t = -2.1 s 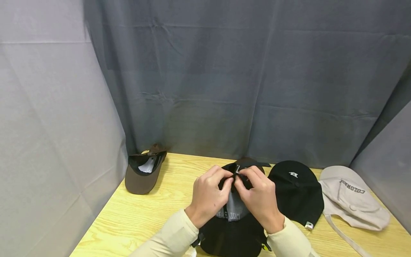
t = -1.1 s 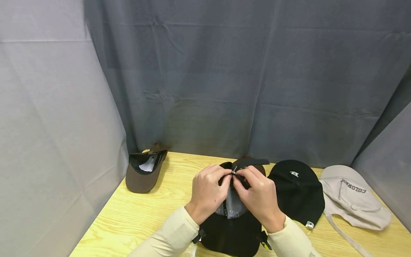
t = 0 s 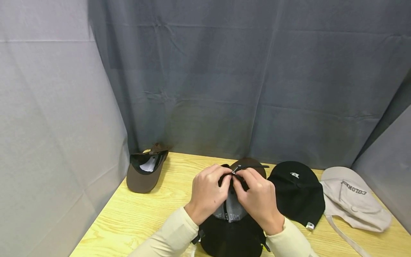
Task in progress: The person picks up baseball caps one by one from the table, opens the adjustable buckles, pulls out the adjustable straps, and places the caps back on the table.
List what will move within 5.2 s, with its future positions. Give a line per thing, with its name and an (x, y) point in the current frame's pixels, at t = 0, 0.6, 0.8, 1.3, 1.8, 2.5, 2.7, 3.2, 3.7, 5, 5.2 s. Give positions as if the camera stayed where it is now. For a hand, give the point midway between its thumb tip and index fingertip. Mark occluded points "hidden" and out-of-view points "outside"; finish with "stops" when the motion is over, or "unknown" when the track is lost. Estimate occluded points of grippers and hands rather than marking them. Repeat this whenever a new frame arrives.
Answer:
black cap with white COLORADO lettering: (231, 214) (232, 214) (232, 212) (233, 205) (235, 203) stops
left hand: (236, 172) (236, 173) (235, 170) (239, 165) (242, 162) (244, 161) (245, 161) (243, 161) (240, 162) (241, 160) (242, 159)
right hand: (240, 175) (244, 172) (243, 171) (244, 168) (246, 166) (250, 165) (249, 166) (248, 166) (251, 162) stops

